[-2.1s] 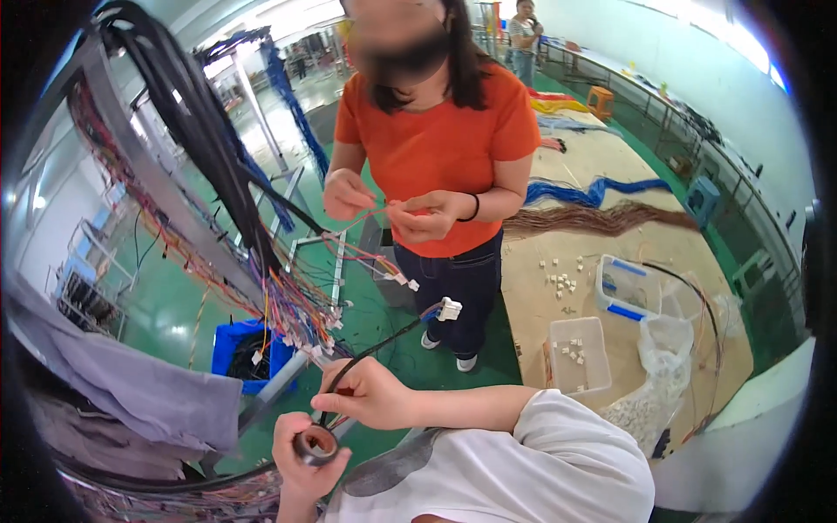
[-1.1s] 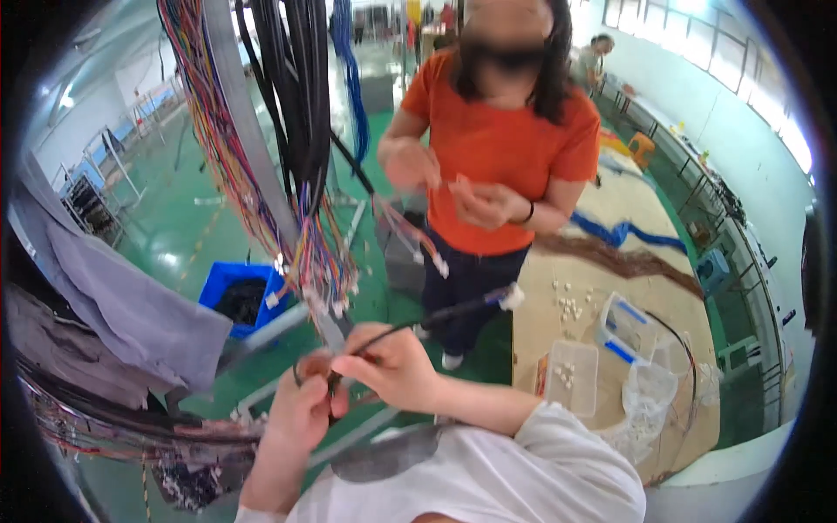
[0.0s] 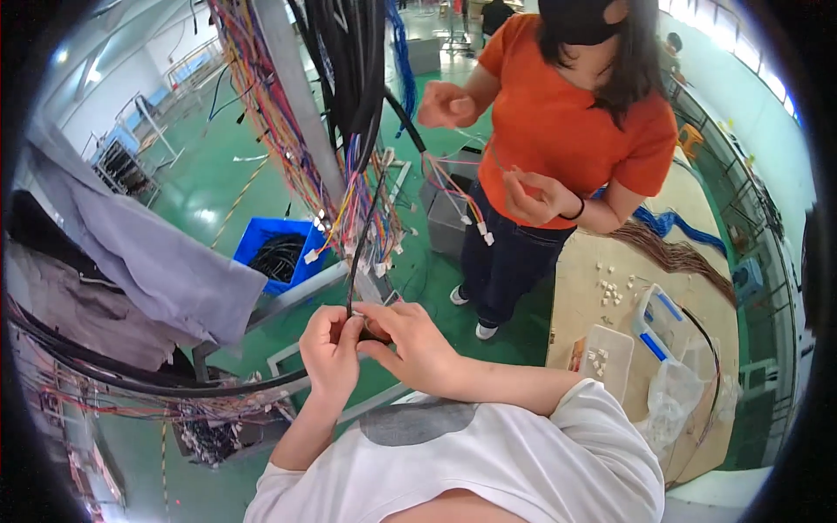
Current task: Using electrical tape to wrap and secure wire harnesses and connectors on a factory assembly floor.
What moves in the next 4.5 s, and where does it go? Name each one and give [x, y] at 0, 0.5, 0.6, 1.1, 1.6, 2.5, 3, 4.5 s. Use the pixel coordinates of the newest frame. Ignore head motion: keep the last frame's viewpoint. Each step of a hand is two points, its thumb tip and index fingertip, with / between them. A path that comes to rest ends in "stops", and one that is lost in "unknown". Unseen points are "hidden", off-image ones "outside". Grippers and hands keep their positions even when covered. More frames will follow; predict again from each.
roll of black electrical tape: [370, 335] [378, 329] [379, 328] [388, 321] [434, 284] [430, 318] [400, 328] [383, 336]
black-sleeved wire harness with white connectors: [349, 311] [364, 349] [370, 356] [379, 348] [312, 348] [318, 382] [333, 385] [334, 377]
left hand: [356, 318]/[352, 324] [374, 355]/[368, 360] [376, 366]/[372, 371] [378, 361]/[372, 356] [311, 314]/[312, 306] [304, 369]/[298, 359] [383, 357]/[395, 354] [366, 343]/[372, 333]
right hand: [368, 346]/[363, 309] [384, 363]/[390, 357] [393, 377]/[400, 371] [390, 335]/[390, 332] [427, 309]/[422, 273] [416, 337]/[422, 332] [391, 340]/[400, 340] [379, 325]/[376, 324]

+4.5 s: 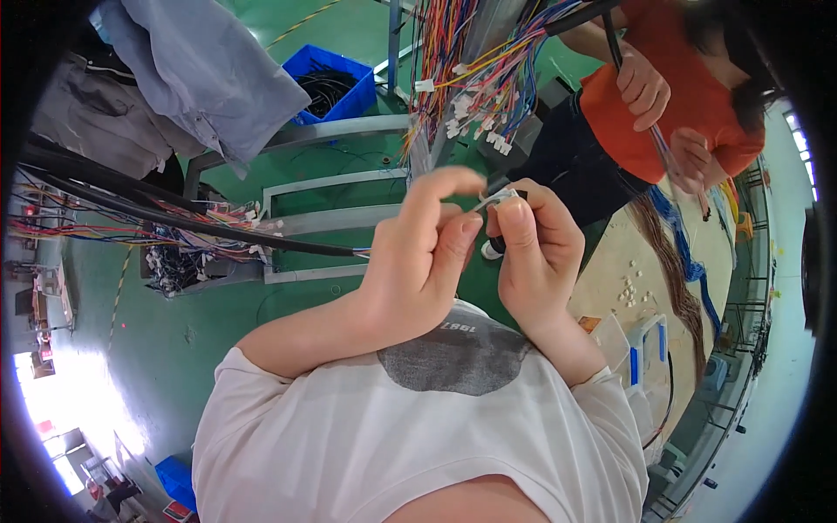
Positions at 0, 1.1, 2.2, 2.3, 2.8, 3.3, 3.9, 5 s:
roll of black electrical tape: [501, 225] [495, 212] [469, 240] [472, 235] hidden hidden [364, 203] [389, 223]
black-sleeved wire harness with white connectors: [405, 248] [408, 252] [409, 244] [406, 247] [346, 271] [318, 280] [325, 284] [316, 287]
left hand: [477, 223]/[487, 214] [473, 203]/[492, 186] [455, 217]/[464, 205] [445, 218]/[465, 211] [447, 229]/[431, 226] [394, 236]/[376, 234] [392, 235]/[392, 205] [401, 251]/[393, 213]
right hand: [510, 210]/[493, 205] [501, 226]/[549, 149] [491, 223]/[490, 222] [494, 218]/[491, 219] [457, 193]/[466, 212] [399, 179]/[417, 196] [401, 199]/[414, 210] [388, 221]/[404, 233]

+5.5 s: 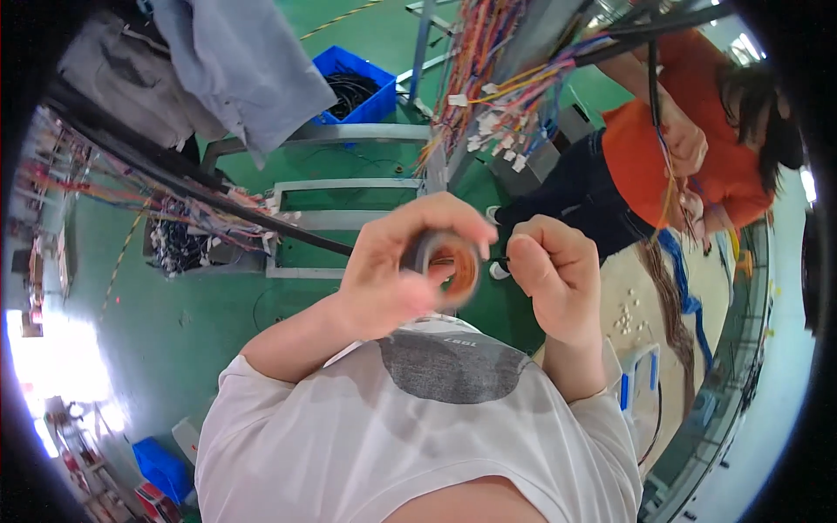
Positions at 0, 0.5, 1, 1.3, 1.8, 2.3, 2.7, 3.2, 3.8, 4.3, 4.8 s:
roll of black electrical tape: [441, 268] [474, 231] [497, 204] [508, 192] [508, 193] [509, 193] [509, 194] [503, 202] [497, 211] [501, 283] [483, 242]
black-sleeved wire harness with white connectors: [399, 261] [503, 230] [529, 240] [534, 245] [533, 227] [510, 242] [539, 242] [509, 250] [511, 259] [491, 260] [454, 262]
left hand: [443, 253]/[479, 220] [499, 239]/[488, 228] [535, 247]/[536, 233] [510, 171]/[527, 183] [523, 235]/[519, 220] [503, 243]/[507, 216] [493, 185]/[523, 187] [517, 261]/[515, 243] [491, 210]/[507, 206] [495, 264]/[495, 255] [491, 286]/[505, 239]
right hand: [515, 243]/[520, 266] [507, 272]/[522, 258] [535, 254]/[538, 261] [548, 262]/[546, 276] [550, 245]/[548, 261] [537, 253]/[532, 258] [571, 246]/[548, 268] [530, 250]/[527, 256] [520, 259]/[529, 275] [513, 248]/[511, 269] [497, 251]/[509, 264]

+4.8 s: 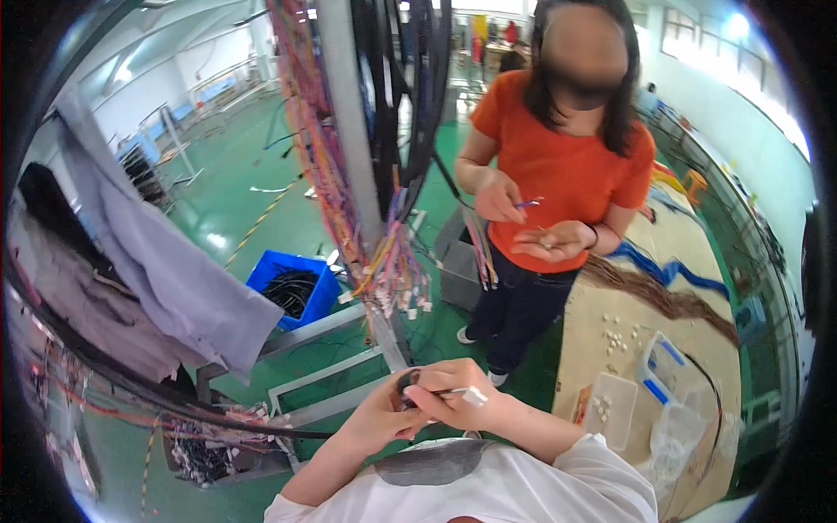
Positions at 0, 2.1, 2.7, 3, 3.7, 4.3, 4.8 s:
roll of black electrical tape: [411, 387] [401, 373] [421, 407] [405, 379] [420, 380] [427, 380] [448, 385]
black-sleeved wire harness with white connectors: [392, 412] [385, 409] [400, 393] [375, 399] [357, 412] [369, 380] [363, 386]
left hand: [430, 414]/[430, 374] [433, 395]/[406, 350] [415, 383]/[416, 374] [388, 363]/[385, 366] [372, 363]/[378, 373] [412, 341]/[404, 337] [363, 337]/[364, 302]
right hand: [413, 392]/[429, 394] [423, 365]/[440, 390] [420, 344]/[443, 375] [398, 390]/[398, 355] [473, 361]/[481, 368] [414, 397]/[431, 382] [468, 397]/[477, 395]

